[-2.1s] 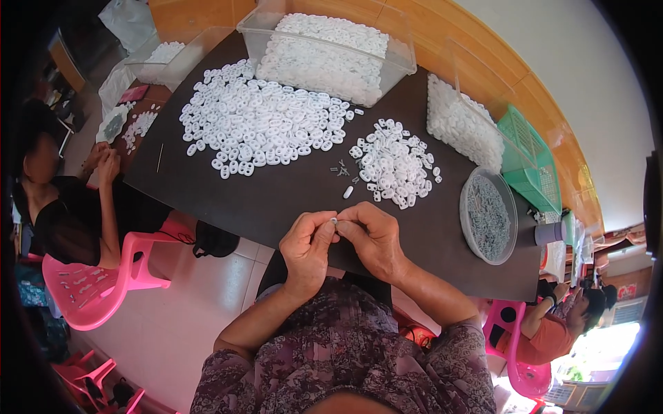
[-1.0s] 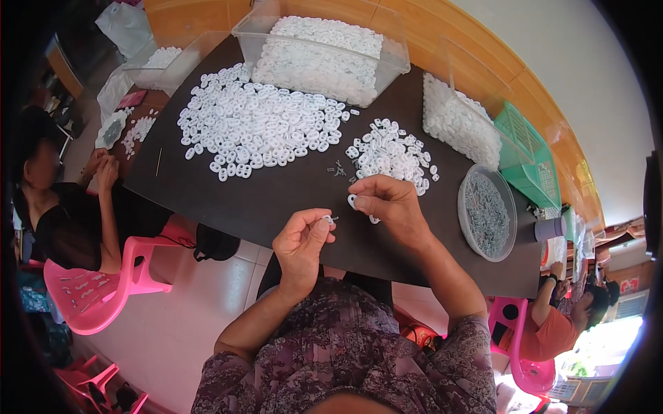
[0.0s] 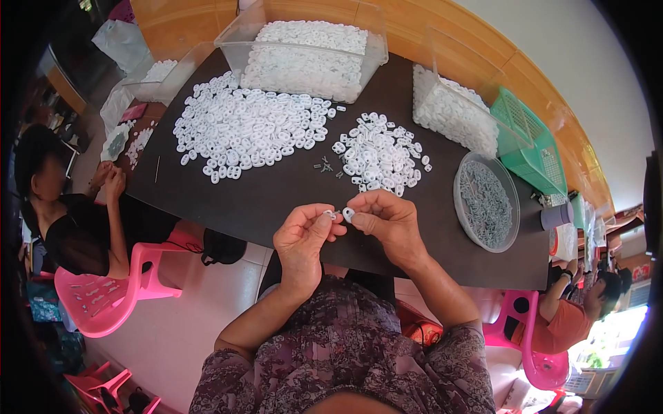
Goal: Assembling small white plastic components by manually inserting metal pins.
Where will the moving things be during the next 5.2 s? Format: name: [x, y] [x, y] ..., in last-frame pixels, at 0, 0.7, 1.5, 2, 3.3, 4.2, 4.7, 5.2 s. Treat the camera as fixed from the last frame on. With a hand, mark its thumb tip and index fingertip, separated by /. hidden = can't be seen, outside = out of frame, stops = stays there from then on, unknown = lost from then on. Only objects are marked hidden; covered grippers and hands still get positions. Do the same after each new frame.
small white plastic clip half: [329, 214] [343, 221] [341, 220] [341, 219] [345, 219] stops
small metal spring pin: [337, 212] [350, 218] [346, 218] [346, 219] hidden hidden hidden hidden
left hand: [326, 214]/[331, 208] [343, 223]/[344, 213] [342, 223]/[343, 212] [342, 224]/[339, 203] [338, 217]/[343, 205] [342, 219]/[343, 202] [341, 222]/[342, 206] [344, 228]/[344, 207]
right hand: [355, 217]/[353, 204] [364, 213]/[360, 202] [359, 215]/[353, 203] [357, 216]/[352, 206] [351, 227]/[353, 206] [351, 229]/[352, 207] [348, 229]/[353, 207] [353, 226]/[354, 212]

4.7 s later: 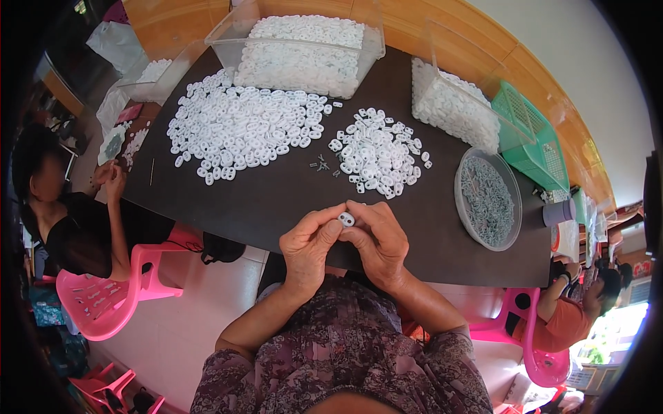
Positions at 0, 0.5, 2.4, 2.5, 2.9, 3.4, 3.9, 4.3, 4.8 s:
right hand: [345, 230]/[350, 208] [350, 227]/[351, 213] [340, 234]/[344, 211] [341, 234]/[344, 211] [339, 234]/[346, 210] [338, 235]/[344, 213] stops

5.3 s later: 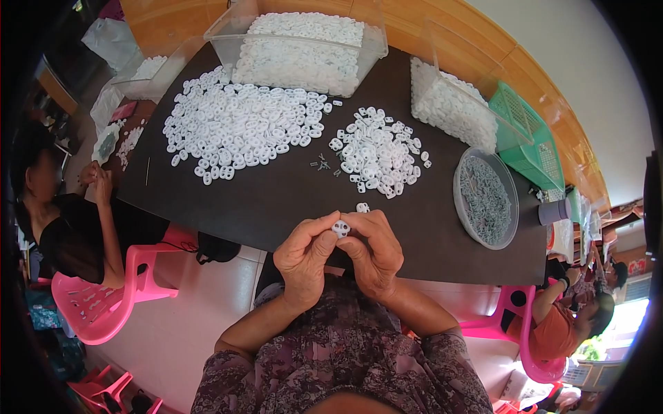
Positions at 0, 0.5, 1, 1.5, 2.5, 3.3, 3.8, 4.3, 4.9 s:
small white plastic clip half: [340, 230] [342, 232] [346, 232] [348, 231] [415, 171] hidden hidden hidden hidden
small white plastic clip half: [341, 228] [342, 230] [347, 231] [349, 230] [417, 170] hidden hidden hidden hidden
small white plastic clip half: [360, 187] [360, 187] [360, 187] [360, 187] [360, 187] [360, 187] hidden hidden [338, 207]
left hand: [334, 234]/[334, 213] [337, 237]/[335, 216] [340, 236]/[340, 219] [343, 235]/[342, 221] [345, 222]/[341, 201] [344, 220]/[346, 204] [341, 221]/[343, 206] [340, 221]/[343, 206] [335, 216]/[334, 204]
right hand: [337, 239]/[346, 218] [338, 239]/[348, 219] [340, 238]/[351, 219] [343, 234]/[353, 219] [420, 176]/[425, 170] [370, 197]/[369, 190] [359, 193]/[366, 191] [368, 199]/[366, 197] [345, 205]/[346, 204]

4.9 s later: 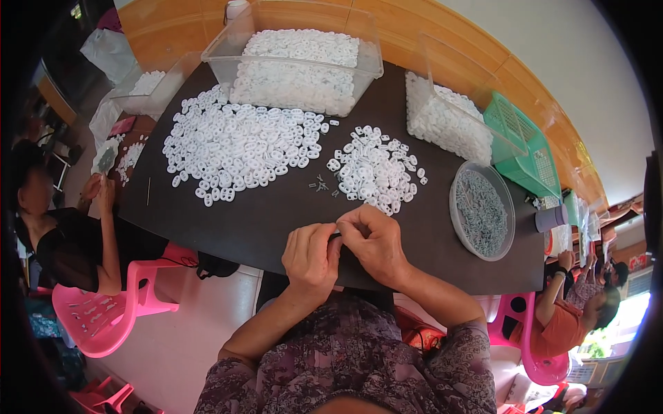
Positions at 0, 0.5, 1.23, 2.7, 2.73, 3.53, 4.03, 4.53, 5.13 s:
small white plastic clip half: [337, 227] [318, 224] [305, 223] [306, 223] [306, 223] [308, 220] [315, 224] stops
small metal spring pin: hidden hidden hidden [319, 189] [319, 189] [327, 218] [323, 226] stops
left hand: [333, 236]/[333, 225] [317, 228]/[312, 225] [306, 225]/[305, 221] [305, 226]/[304, 222] [305, 226]/[304, 222] [308, 222]/[309, 213] [316, 226]/[317, 218] [318, 229]/[319, 223] [318, 231]/[320, 224]
right hand: [343, 225]/[344, 224] [338, 198]/[338, 193] [333, 178]/[333, 176] [329, 190]/[327, 187] [330, 190]/[327, 187] [334, 220]/[331, 209] [329, 227]/[327, 213] [329, 230]/[326, 217] [327, 233]/[327, 219]

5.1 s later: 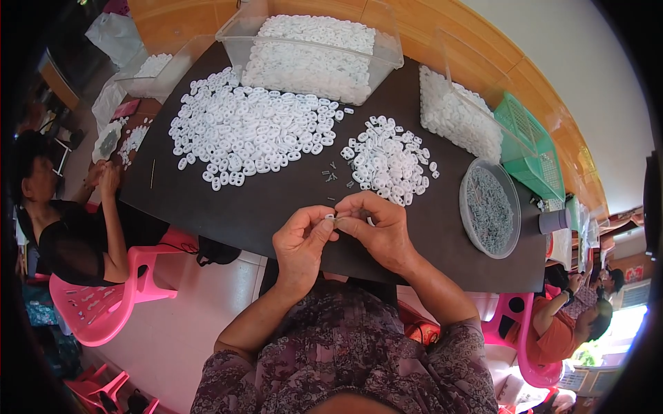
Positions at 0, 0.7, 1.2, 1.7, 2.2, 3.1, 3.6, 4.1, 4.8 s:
small white plastic clip half: hidden hidden hidden hidden hidden [378, 193] [351, 218] stops
right hand: [340, 222]/[341, 208] [344, 221]/[345, 218] [346, 222]/[345, 217] [344, 225]/[346, 226] [402, 202]/[402, 194] [389, 201]/[389, 199] [361, 224]/[361, 215] [354, 226]/[351, 213] [353, 228]/[350, 211]

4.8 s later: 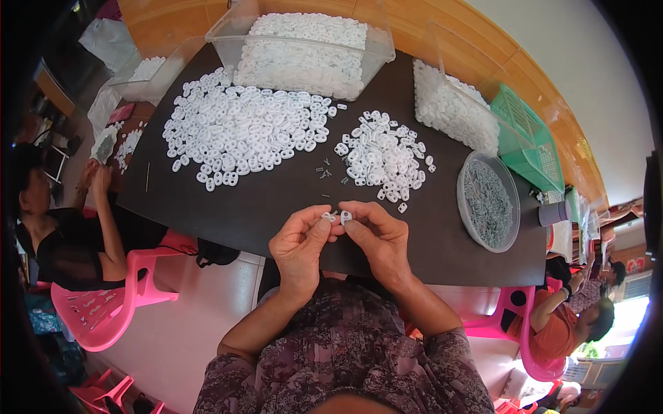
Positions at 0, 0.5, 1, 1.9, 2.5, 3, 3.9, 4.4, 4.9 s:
small white plastic clip half: [327, 216] [332, 221] [331, 222] [332, 221] [334, 221] [334, 221] [337, 223] [336, 225] [336, 229]
right hand: [349, 224]/[345, 207] [356, 215]/[351, 203] [353, 213]/[347, 202] [348, 216]/[343, 205] [346, 219]/[344, 210] [348, 220]/[344, 212] [339, 233]/[342, 211] stops

